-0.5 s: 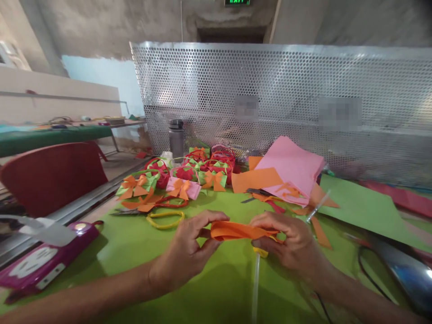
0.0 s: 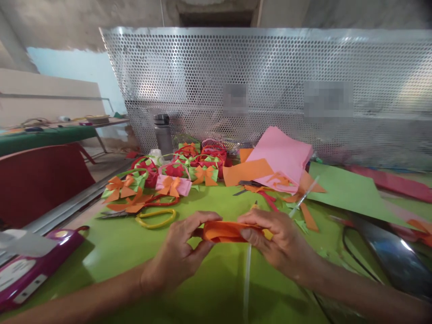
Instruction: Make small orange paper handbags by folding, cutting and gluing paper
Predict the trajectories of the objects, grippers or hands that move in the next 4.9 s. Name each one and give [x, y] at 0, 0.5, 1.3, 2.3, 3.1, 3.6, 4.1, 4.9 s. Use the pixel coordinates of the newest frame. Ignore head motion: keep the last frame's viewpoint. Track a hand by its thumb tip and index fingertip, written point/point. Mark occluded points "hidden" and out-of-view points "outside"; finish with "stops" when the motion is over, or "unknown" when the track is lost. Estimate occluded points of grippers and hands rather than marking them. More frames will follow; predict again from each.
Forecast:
folded orange paper bag: [229, 232] [230, 241] [232, 235] [247, 219] [249, 224] [246, 226] [249, 249] [245, 261]
left hand: [213, 235]/[220, 221] [221, 246]/[229, 228] [230, 241]/[231, 231] [240, 219]/[236, 218] [240, 224]/[235, 222] [237, 226]/[233, 224] [251, 221]/[228, 232] [250, 232]/[232, 242]
right hand: [239, 231]/[234, 233] [245, 233]/[237, 238] [240, 233]/[241, 242] [262, 193]/[268, 218] [258, 210]/[258, 223] [253, 222]/[255, 225] [252, 226]/[269, 228] [254, 239]/[270, 238]

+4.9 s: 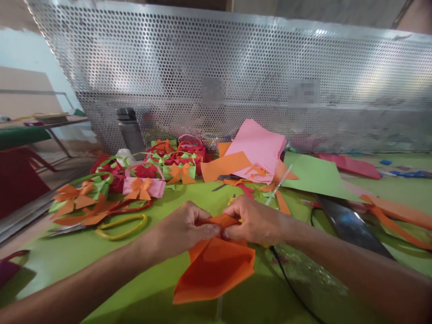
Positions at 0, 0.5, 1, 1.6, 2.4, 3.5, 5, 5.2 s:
folded orange paper bag: [216, 261] [217, 259] [218, 260] [216, 258] [221, 218] [219, 236] [214, 209] [213, 211]
left hand: [221, 230]/[203, 243] [215, 227]/[197, 241] [217, 227]/[210, 247] [219, 227]/[198, 238] [205, 283]/[214, 179] unknown
right hand: [227, 236]/[242, 233] [225, 253]/[233, 244] [227, 239]/[233, 240] [226, 238]/[237, 238] [230, 216]/[230, 215] [230, 233]/[243, 238] [215, 219]/[218, 212] [215, 218]/[223, 215]

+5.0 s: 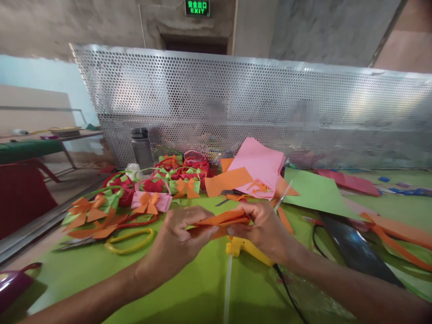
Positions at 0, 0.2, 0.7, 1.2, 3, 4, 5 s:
folded orange paper bag: [221, 223] [221, 225] [221, 226] [224, 213] [223, 231] stops
left hand: [214, 224]/[217, 228] [215, 227]/[219, 230] [213, 226]/[215, 235] [218, 223]/[217, 210] [223, 228]/[225, 223] [204, 217]/[208, 217] [214, 217]/[208, 235]
right hand: [222, 233]/[225, 226] [223, 232]/[229, 230] [224, 232]/[232, 236] [230, 216]/[225, 202] [225, 230]/[224, 231] [237, 222]/[226, 222] [248, 228]/[234, 233]

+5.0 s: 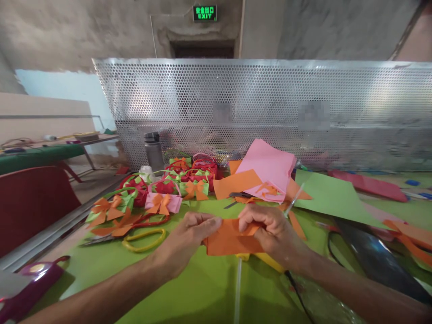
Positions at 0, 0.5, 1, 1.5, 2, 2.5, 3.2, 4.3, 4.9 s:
folded orange paper bag: [232, 238] [227, 229] [232, 241] [227, 246] [221, 253] [218, 252] [221, 268] [211, 276] [208, 281]
left hand: [224, 220]/[218, 237] [219, 217]/[206, 235] [229, 238]/[229, 252] [222, 237]/[218, 255] [210, 241]/[206, 260] [207, 240]/[207, 255] [218, 277]/[222, 265] [208, 270]/[221, 259] [215, 256]/[215, 275]
right hand: [258, 232]/[244, 236] [258, 233]/[244, 237] [232, 232]/[236, 244] [235, 234]/[242, 245] [238, 233]/[233, 243] [237, 248]/[227, 244] [232, 249]/[219, 251] [233, 277]/[218, 263] [230, 282]/[219, 271]

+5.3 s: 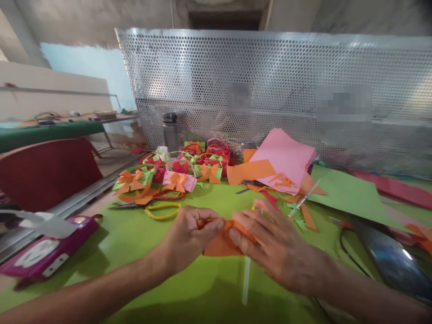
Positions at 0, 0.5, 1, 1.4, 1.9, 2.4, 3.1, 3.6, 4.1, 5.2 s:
folded orange paper bag: [222, 238] [246, 205] [240, 205] [243, 204] [244, 208] [245, 197] [242, 193] [244, 195] [245, 202] [246, 199]
left hand: [226, 223]/[222, 237] [239, 201]/[241, 211] [244, 205]/[246, 205] [243, 198]/[246, 209] [242, 203]/[248, 213] [233, 189]/[238, 194] [229, 186]/[232, 191] [231, 189]/[235, 195] [239, 197]/[245, 201] [236, 196]/[244, 191]
right hand: [250, 245]/[233, 237] [249, 201]/[244, 208] [247, 195]/[253, 209] [250, 197]/[249, 207] [247, 201]/[252, 215] [258, 190]/[263, 201] [262, 187]/[261, 194] [268, 185]/[254, 184] [259, 199]/[255, 209] [258, 193]/[262, 207]

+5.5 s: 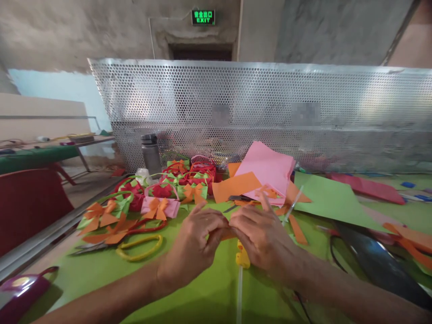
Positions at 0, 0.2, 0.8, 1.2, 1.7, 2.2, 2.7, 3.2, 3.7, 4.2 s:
folded orange paper bag: [227, 233] [228, 230] [227, 213] [227, 216] [231, 226] [230, 230] [207, 252] [202, 231] [214, 213] [214, 213]
left hand: [225, 225]/[231, 234] [222, 223]/[229, 233] [210, 206]/[212, 211] [211, 209]/[208, 213] [219, 217]/[213, 223] [218, 217]/[213, 226] [196, 229]/[195, 232] [188, 222]/[187, 216] [201, 199]/[203, 196] [225, 182]/[225, 183]
right hand: [238, 224]/[236, 236] [239, 223]/[238, 234] [249, 201]/[249, 211] [251, 205]/[244, 210] [239, 216]/[235, 208] [242, 215]/[235, 212] [241, 217]/[235, 215] [263, 187]/[257, 186] [256, 196]/[249, 196] [250, 200]/[245, 201]

